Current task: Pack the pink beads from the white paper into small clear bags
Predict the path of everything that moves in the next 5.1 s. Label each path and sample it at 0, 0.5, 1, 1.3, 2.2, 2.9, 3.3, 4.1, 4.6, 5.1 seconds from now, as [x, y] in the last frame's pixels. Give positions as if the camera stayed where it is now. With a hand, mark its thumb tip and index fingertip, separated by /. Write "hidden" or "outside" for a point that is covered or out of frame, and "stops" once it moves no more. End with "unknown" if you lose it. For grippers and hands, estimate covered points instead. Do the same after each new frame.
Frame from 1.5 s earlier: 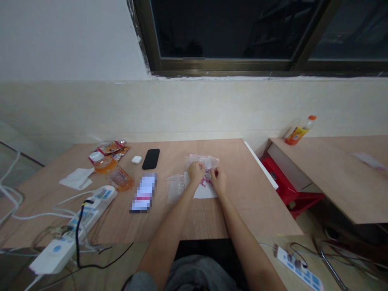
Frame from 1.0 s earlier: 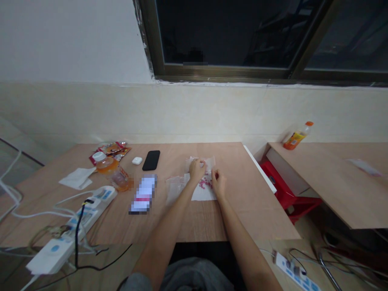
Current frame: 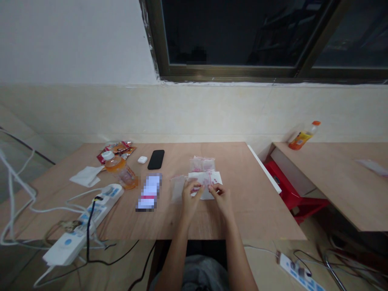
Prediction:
small clear zip bag: [204, 181] [202, 186] [200, 187] [200, 188] [205, 190] [202, 186] [199, 186] [196, 196] [180, 189] [178, 187]
left hand: [203, 186]/[201, 187] [202, 187]/[202, 188] [198, 188]/[197, 187] [203, 190]/[203, 189] [200, 189]/[202, 192] [198, 189]/[198, 180] [194, 185]/[192, 175] [193, 193]/[192, 190] [175, 190]/[173, 186] [176, 195]/[172, 189]
right hand: [209, 187]/[209, 193] [202, 193]/[203, 193] [206, 190]/[205, 195] [203, 192]/[204, 196] [210, 185]/[209, 190] [207, 186]/[209, 193] [210, 183]/[206, 188] [204, 185]/[207, 195] [217, 174]/[219, 185] [211, 179]/[213, 183]

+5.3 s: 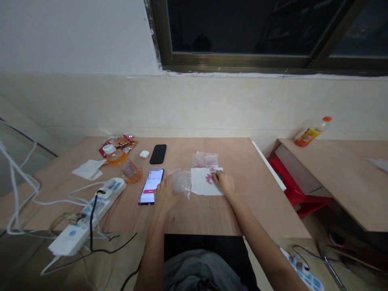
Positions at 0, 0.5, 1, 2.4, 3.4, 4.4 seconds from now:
left hand: [180, 192]/[172, 178] [181, 192]/[178, 167] [183, 190]/[182, 168] [186, 193]/[187, 172] [180, 170]/[183, 170] [199, 164]/[199, 164]

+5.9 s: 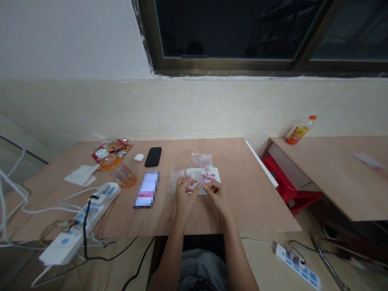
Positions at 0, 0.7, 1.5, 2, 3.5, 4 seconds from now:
left hand: [200, 184]/[197, 183] [198, 186]/[198, 186] [204, 191]/[205, 193] [200, 187]/[201, 190] [204, 197]/[196, 175] [199, 190]/[193, 175]
right hand: [204, 186]/[204, 190] [202, 189]/[200, 187] [205, 187]/[205, 192] [203, 185]/[201, 188] [210, 180]/[209, 183] [212, 179]/[212, 185]

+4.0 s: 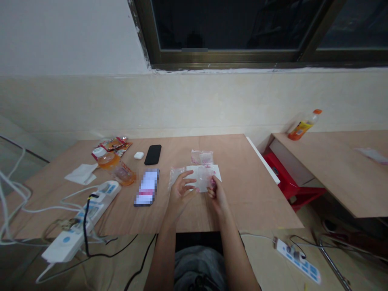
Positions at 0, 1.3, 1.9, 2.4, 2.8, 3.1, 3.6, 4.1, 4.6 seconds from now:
small clear zip bag: [204, 179] [200, 182] [199, 182] [199, 184] [179, 178] [174, 179] [176, 178] [180, 175] [181, 176]
left hand: [199, 188]/[193, 173] [194, 188]/[194, 175] [194, 188]/[193, 177] [195, 190]/[191, 174] [188, 184]/[179, 171] [177, 179]/[173, 172] [177, 185]/[172, 177] [189, 178]/[177, 165] [184, 171]/[177, 167]
right hand: [212, 176]/[212, 183] [212, 177]/[211, 189] [210, 178]/[211, 187] [210, 177]/[211, 187] [216, 171]/[218, 182] [212, 167]/[213, 175] [210, 170]/[212, 174] stops

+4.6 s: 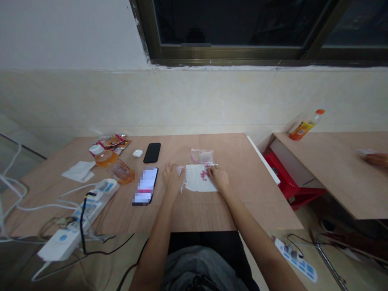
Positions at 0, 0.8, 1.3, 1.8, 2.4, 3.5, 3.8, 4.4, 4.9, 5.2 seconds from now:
small clear zip bag: hidden [203, 157] [203, 157] [204, 157] [210, 154] [199, 182] [198, 189] [199, 190] [202, 189] [204, 185]
left hand: [183, 170]/[176, 165] [178, 168]/[174, 162] [188, 177]/[186, 168] [187, 169]/[181, 162] [191, 166]/[180, 156] [201, 184]/[196, 181] [202, 189]/[195, 185] [202, 187]/[196, 184] [206, 186]/[195, 189] [201, 184]/[195, 186]
right hand: [209, 169]/[211, 172] [211, 167]/[212, 171] [209, 160]/[213, 162] [211, 161]/[213, 161] [217, 157]/[218, 159] [202, 182]/[204, 188] [201, 184]/[202, 192] [203, 183]/[203, 193] [205, 182]/[207, 193] [209, 182]/[208, 192]

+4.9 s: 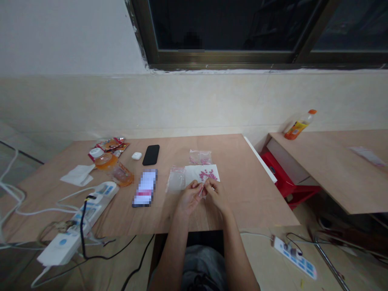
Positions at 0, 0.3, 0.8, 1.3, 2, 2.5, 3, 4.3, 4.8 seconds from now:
small clear zip bag: [201, 189] [202, 185] [202, 181] [202, 180] [203, 179] [202, 181] [203, 177] [201, 183] [184, 174]
left hand: [205, 186]/[194, 189] [200, 184]/[194, 187] [199, 182]/[193, 186] [204, 186]/[200, 181] [187, 175]/[193, 175] [186, 176]/[190, 175] [183, 176]/[187, 175] [196, 187]/[199, 182] [188, 181]/[185, 171]
right hand: [204, 182]/[206, 193] [207, 182]/[207, 192] [208, 182]/[206, 185] [206, 179]/[203, 183] [213, 176]/[210, 182] [209, 176]/[209, 182] [214, 176]/[215, 186] [209, 176]/[211, 187] [212, 175]/[215, 186]

